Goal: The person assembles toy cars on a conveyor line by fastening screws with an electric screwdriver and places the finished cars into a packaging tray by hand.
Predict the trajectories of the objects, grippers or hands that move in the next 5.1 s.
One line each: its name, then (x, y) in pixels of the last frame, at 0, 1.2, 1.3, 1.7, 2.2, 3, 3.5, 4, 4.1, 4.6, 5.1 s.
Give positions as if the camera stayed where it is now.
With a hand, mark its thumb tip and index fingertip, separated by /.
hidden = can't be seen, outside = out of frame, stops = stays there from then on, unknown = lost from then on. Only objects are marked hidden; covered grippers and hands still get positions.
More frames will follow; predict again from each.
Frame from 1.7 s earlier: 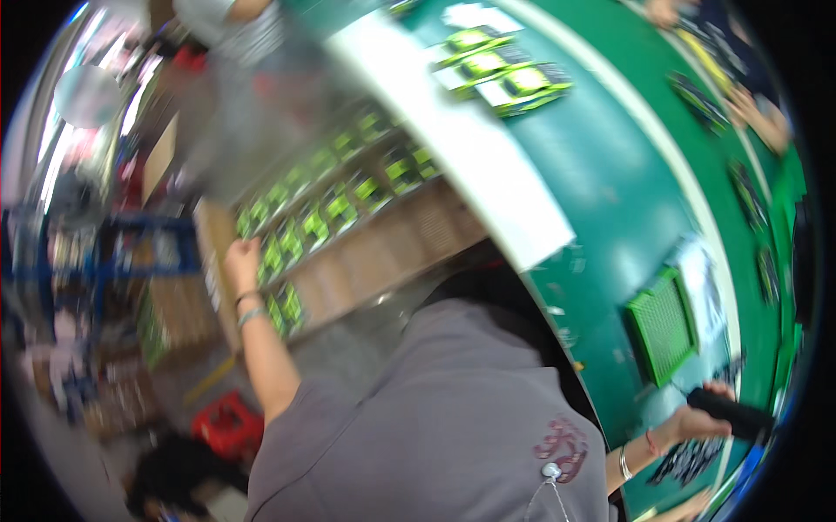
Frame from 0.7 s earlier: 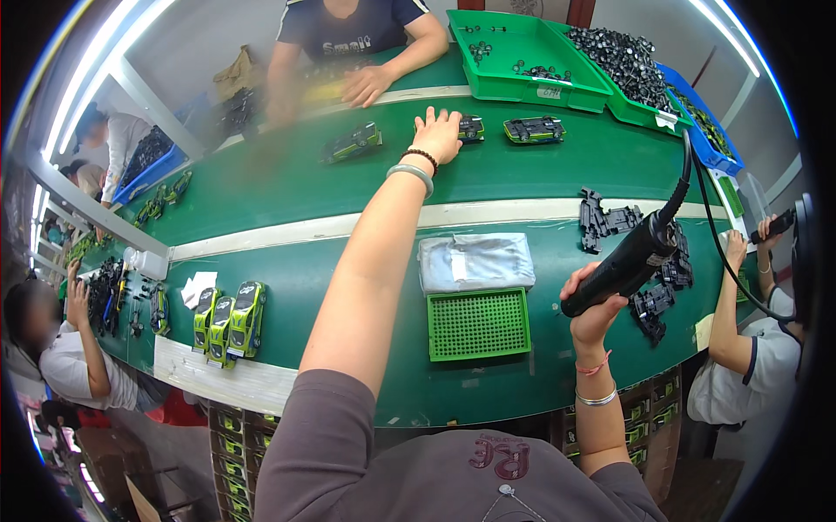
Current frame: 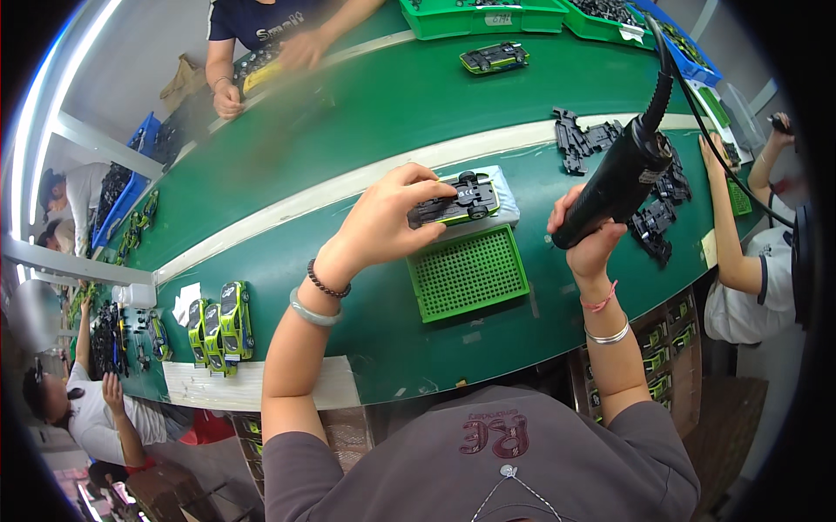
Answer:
black electric screwdriver: (617, 185) (593, 213) (590, 211) (602, 194) (578, 105) (520, 102) (623, 214) (616, 217) (614, 218) (634, 193) (408, 108)
lime green toy car: (453, 201) hidden hidden (451, 202) (453, 202) (454, 202) (452, 202) (453, 203) (454, 203) (441, 202) (429, 211)
right hand: (629, 235)/(568, 201) (612, 274)/(515, 226) (607, 275)/(513, 226) (633, 262)/(523, 210) (612, 160)/(510, 122) (546, 119)/(481, 135) (645, 276)/(548, 219) (631, 278)/(546, 223) (627, 278)/(542, 224) (671, 273)/(553, 198) (441, 165)/(370, 157)

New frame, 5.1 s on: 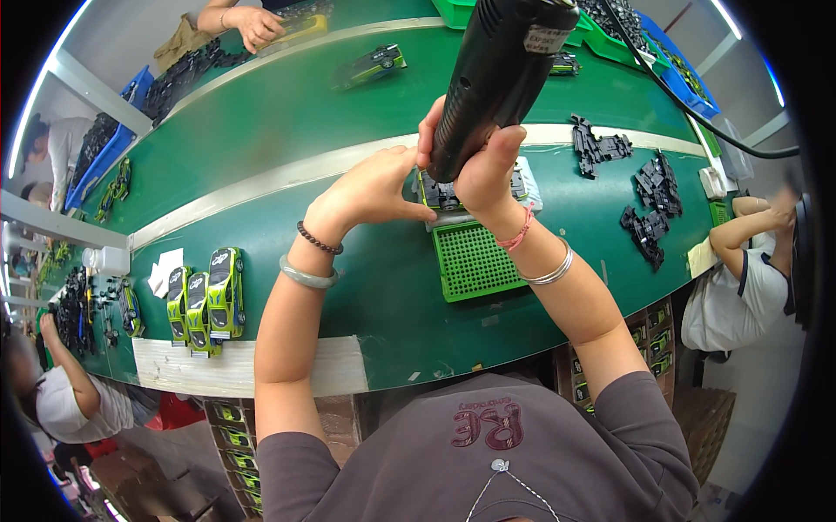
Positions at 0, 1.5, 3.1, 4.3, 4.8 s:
black electric screwdriver: (494, 81) (630, 189) (614, 182) (591, 233) (591, 233)
lime green toy car: (460, 191) (347, 127) (148, 205) (319, 265) (373, 248)
left hand: (431, 217)/(436, 165) (326, 125)/(323, 85) (152, 237)/(138, 211) (312, 270)/(312, 235) (371, 255)/(360, 228)
right hand: (534, 139)/(426, 122) (642, 233)/(578, 185) (627, 216)/(571, 179) (530, 240)/(536, 207) (400, 289)/(399, 244)

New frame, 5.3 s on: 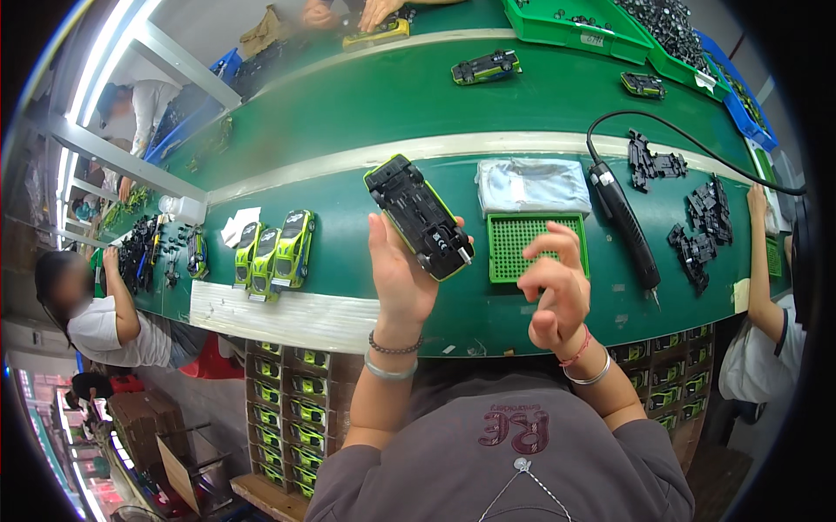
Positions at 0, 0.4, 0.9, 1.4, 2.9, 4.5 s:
lime green toy car: (418, 217) (419, 219) (419, 219) (417, 225) (445, 255) (444, 257)
left hand: (369, 217)/(426, 196) (372, 219)/(427, 196) (376, 217)/(426, 192) (369, 240)/(430, 202) (409, 258)/(395, 219) (389, 246)/(441, 234)
right hand: (518, 328)/(506, 272) (469, 300)/(482, 259) (446, 311)/(464, 284) (448, 280)/(477, 233) (479, 299)/(484, 215) (477, 337)/(489, 281)

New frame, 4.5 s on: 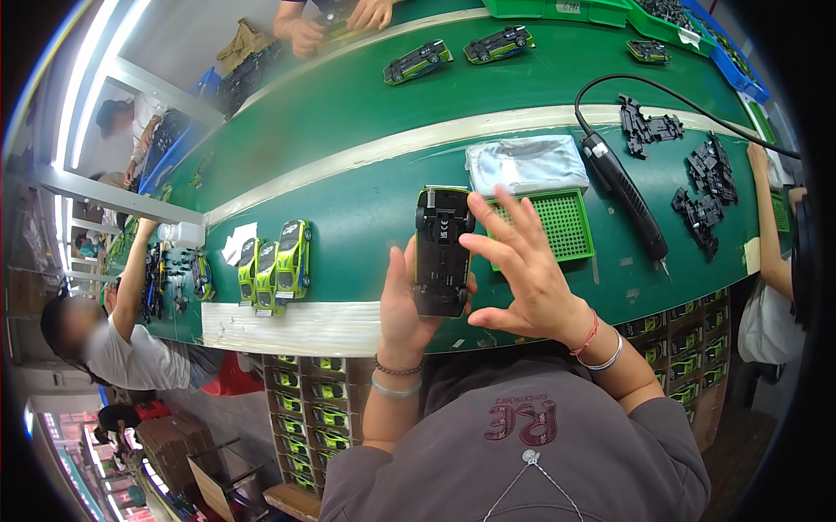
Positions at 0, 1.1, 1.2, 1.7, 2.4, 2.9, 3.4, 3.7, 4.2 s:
black electric screwdriver: (624, 197) (624, 197) (624, 197) (624, 197) (624, 197) (624, 197) (614, 184) (616, 184) (628, 166)
lime green toy car: (443, 251) (381, 223) (409, 155) (387, 104) (223, 216) (228, 268) stops
lime green toy car: (418, 61) (418, 61) (418, 61) (418, 61) (418, 61) (418, 61) (451, 53) (460, 63) (532, 161)
left hand: (385, 246)/(438, 227) (387, 250)/(373, 217) (407, 168)/(394, 141) (373, 119)/(375, 91) (222, 221)/(213, 204) (229, 244)/(216, 238) (445, 71)/(440, 46) (449, 85)/(443, 63) (506, 189)/(520, 155)
right hand: (481, 331)/(489, 272) (569, 285)/(575, 282) (560, 286)/(565, 286) (560, 296)/(567, 296) (566, 296)/(569, 300) (621, 241)/(629, 229) (615, 211)/(639, 175) (616, 212)/(638, 178) (626, 196)/(645, 174)

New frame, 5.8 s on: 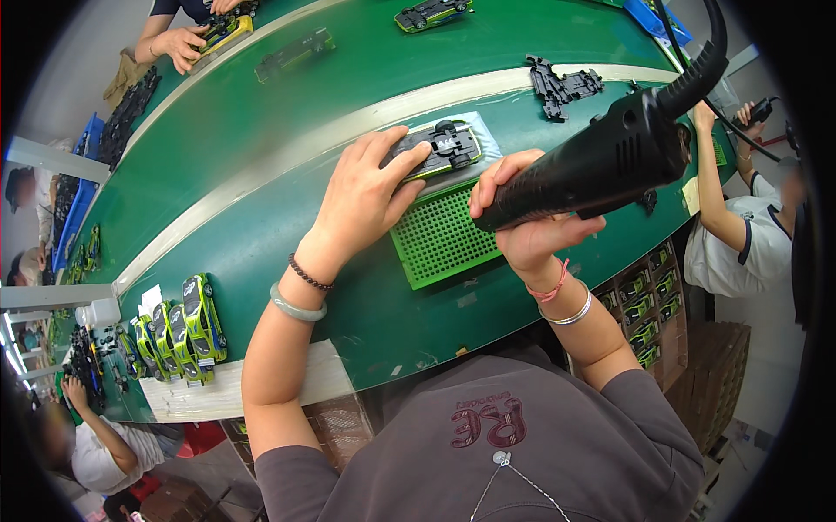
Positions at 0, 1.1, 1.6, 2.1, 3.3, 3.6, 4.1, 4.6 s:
black electric screwdriver: (585, 167) (586, 55) (598, 137) (631, 159) (682, 189) (670, 179) (608, 59) (534, 39)
left hand: (416, 183)/(424, 149) (416, 183)/(434, 149) (414, 182)/(432, 147) (461, 226)/(467, 221) (464, 218)/(454, 190) (461, 213)/(454, 190) (409, 190)/(421, 149) (409, 190)/(425, 151)
right hand: (617, 229)/(501, 174) (639, 113)/(507, 63) (646, 198)/(517, 152) (661, 223)/(557, 154) (700, 261)/(605, 159) (685, 259)/(589, 153) (657, 124)/(523, 57) (571, 73)/(471, 76)

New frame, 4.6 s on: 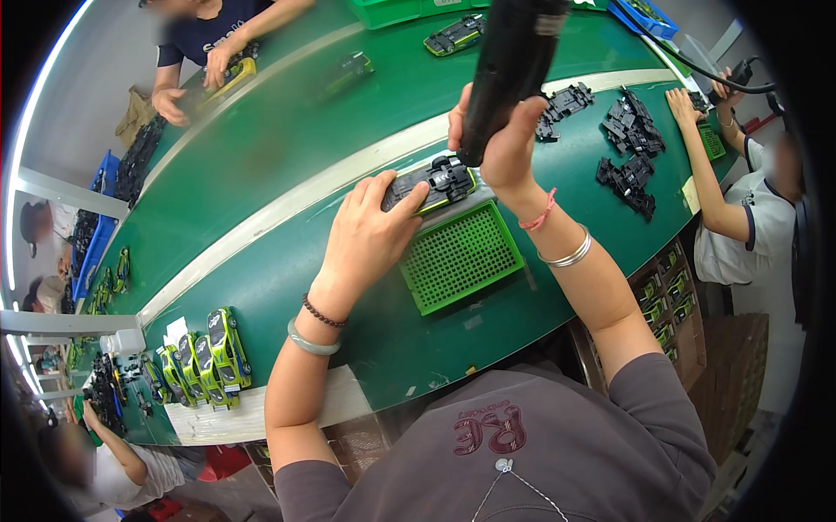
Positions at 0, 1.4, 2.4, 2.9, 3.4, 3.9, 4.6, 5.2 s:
black electric screwdriver: (509, 72) (491, 84) (539, 149) (526, 151) (521, 80) (382, 87) (347, 95) (590, 152)
lime green toy car: (428, 187) (421, 195) (421, 190) (418, 191) (406, 197) (407, 204) (422, 190) (227, 194)
left hand: (413, 223)/(424, 187) (400, 229)/(387, 177) (400, 228)/(392, 179) (399, 229)/(391, 178) (389, 238)/(367, 177) (389, 234)/(374, 187) (392, 235)/(376, 190) (241, 192)/(232, 171)
right hand: (547, 100)/(457, 113) (529, 85)/(450, 115) (584, 199)/(468, 186) (556, 205)/(456, 188) (600, 145)/(420, 125) (438, 121)/(348, 150) (387, 126)/(340, 168) (618, 193)/(546, 163)

